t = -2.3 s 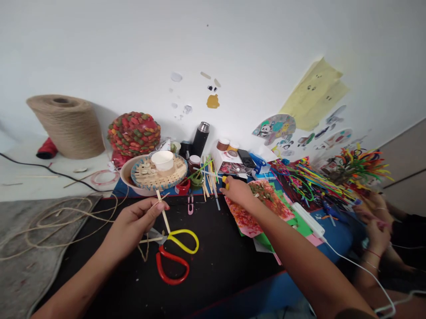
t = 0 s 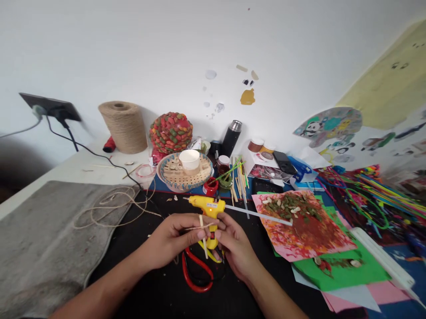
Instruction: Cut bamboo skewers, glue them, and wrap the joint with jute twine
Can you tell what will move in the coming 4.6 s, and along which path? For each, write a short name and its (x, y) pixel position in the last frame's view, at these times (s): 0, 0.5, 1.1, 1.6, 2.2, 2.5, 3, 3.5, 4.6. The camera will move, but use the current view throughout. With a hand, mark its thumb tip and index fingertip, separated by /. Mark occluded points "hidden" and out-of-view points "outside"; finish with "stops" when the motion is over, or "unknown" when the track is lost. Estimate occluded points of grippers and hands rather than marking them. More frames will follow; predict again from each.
yellow hot glue gun: (210, 211) (219, 207) (208, 211) (216, 211) (217, 187) (219, 193) (223, 194) (229, 192) (233, 194)
short bamboo stick: (203, 236) (201, 230) (202, 241) (189, 230) (174, 206) (176, 206) (182, 196) (187, 200) (189, 202)
short bamboo stick: (201, 228) (197, 221) (199, 231) (185, 220) (173, 203) (175, 203) hidden hidden hidden
left hand: (210, 232)/(214, 241) (207, 225)/(212, 230) (208, 236)/(214, 246) (192, 227)/(200, 235) (179, 196)/(183, 202) (181, 194)/(182, 203) (188, 194)/(189, 193) (192, 200)/(191, 205) (194, 200)/(193, 207)
right hand: (213, 229)/(211, 217) (221, 227)/(217, 214) (214, 224)/(209, 225) (209, 221)/(200, 218) (217, 192)/(205, 195) (219, 197)/(208, 205) (219, 198)/(207, 203) (221, 197)/(211, 208) (220, 200)/(213, 216)

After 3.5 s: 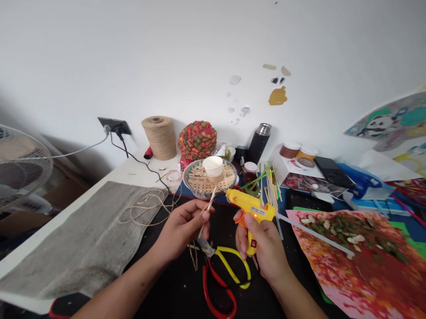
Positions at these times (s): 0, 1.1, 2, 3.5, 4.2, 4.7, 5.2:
right hand: (245, 211)/(234, 221) (243, 214)/(236, 231) (242, 215)/(239, 238) (242, 215)/(241, 241) (242, 216)/(244, 246) stops

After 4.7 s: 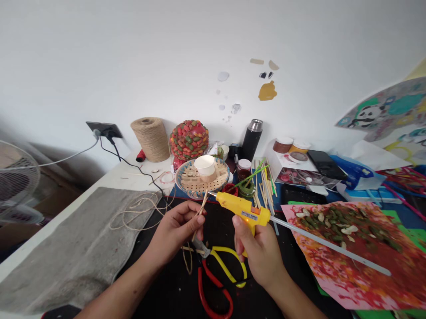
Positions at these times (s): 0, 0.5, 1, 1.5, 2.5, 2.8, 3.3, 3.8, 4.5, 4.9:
left hand: (206, 215)/(204, 216) (207, 216)/(204, 216) (206, 217)/(201, 216) (205, 215)/(199, 213) (203, 213)/(198, 212) (203, 214)/(197, 212) (203, 213)/(198, 212) (202, 214)/(197, 212) (202, 211)/(198, 212) (201, 209)/(200, 212)

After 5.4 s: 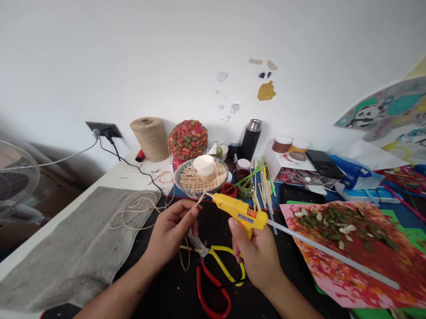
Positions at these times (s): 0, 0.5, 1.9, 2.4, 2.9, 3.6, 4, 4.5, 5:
right hand: (229, 217)/(235, 248) (229, 218)/(236, 250) (230, 217)/(236, 248) (228, 217)/(235, 245) (228, 219)/(225, 234) (228, 218)/(232, 241) (228, 217)/(230, 240) (226, 218)/(234, 245) (227, 219)/(232, 247)

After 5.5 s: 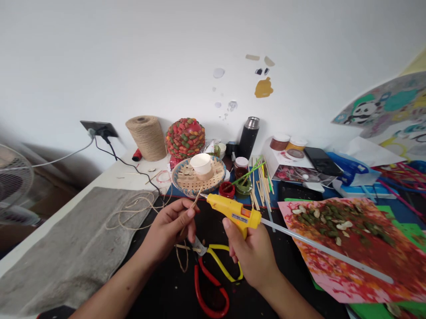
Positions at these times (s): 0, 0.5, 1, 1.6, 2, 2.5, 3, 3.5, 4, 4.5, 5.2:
yellow hot glue gun: (236, 213) (237, 212) (236, 212) (236, 212) (236, 213) (231, 210) (262, 206) (300, 189) (286, 189) (280, 192) (281, 195)
short bamboo stick: (192, 208) (191, 208) (191, 210) (189, 212) (189, 213) (177, 202) (171, 205) (175, 206) (174, 206) (175, 207) (178, 212)
left hand: (196, 207)/(196, 213) (194, 205)/(196, 215) (193, 205)/(195, 217) (191, 204)/(196, 217) (191, 204)/(195, 218) (176, 197)/(184, 207) (173, 197)/(183, 207) (175, 201)/(187, 208) (175, 202)/(186, 210) (175, 203)/(185, 210) (179, 205)/(191, 214)
right hand: (222, 219)/(225, 240) (224, 217)/(229, 244) (224, 216)/(227, 240) (224, 217)/(228, 238) (224, 216)/(230, 237) (219, 213)/(222, 227) (261, 206)/(247, 207) (292, 195)/(295, 202) (286, 198)/(296, 197) (281, 201)/(288, 195) (263, 197)/(266, 207)

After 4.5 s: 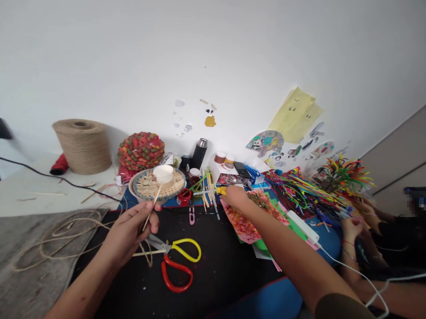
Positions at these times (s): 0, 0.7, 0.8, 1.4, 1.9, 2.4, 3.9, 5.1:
short bamboo stick: (152, 207) (155, 210) (157, 211) (160, 202) (155, 201) (148, 198) (151, 205) (165, 205)
short piece of jute twine: (147, 256) (147, 256) (147, 256) (147, 256) (160, 252) (167, 253) (176, 226) (190, 234)
left hand: (156, 201)/(157, 211) (159, 202)/(164, 212) (162, 203)/(165, 213) (161, 204)/(162, 213) (157, 203)/(158, 209) (153, 197)/(154, 203) (164, 200)/(160, 206) (169, 204)/(169, 212)
right hand: (222, 197)/(226, 193) (212, 194)/(214, 202) (198, 203)/(202, 213) (161, 209)/(159, 217) (157, 229)/(156, 231) (160, 239)/(161, 247) (172, 210)/(165, 218) (179, 203)/(176, 210)

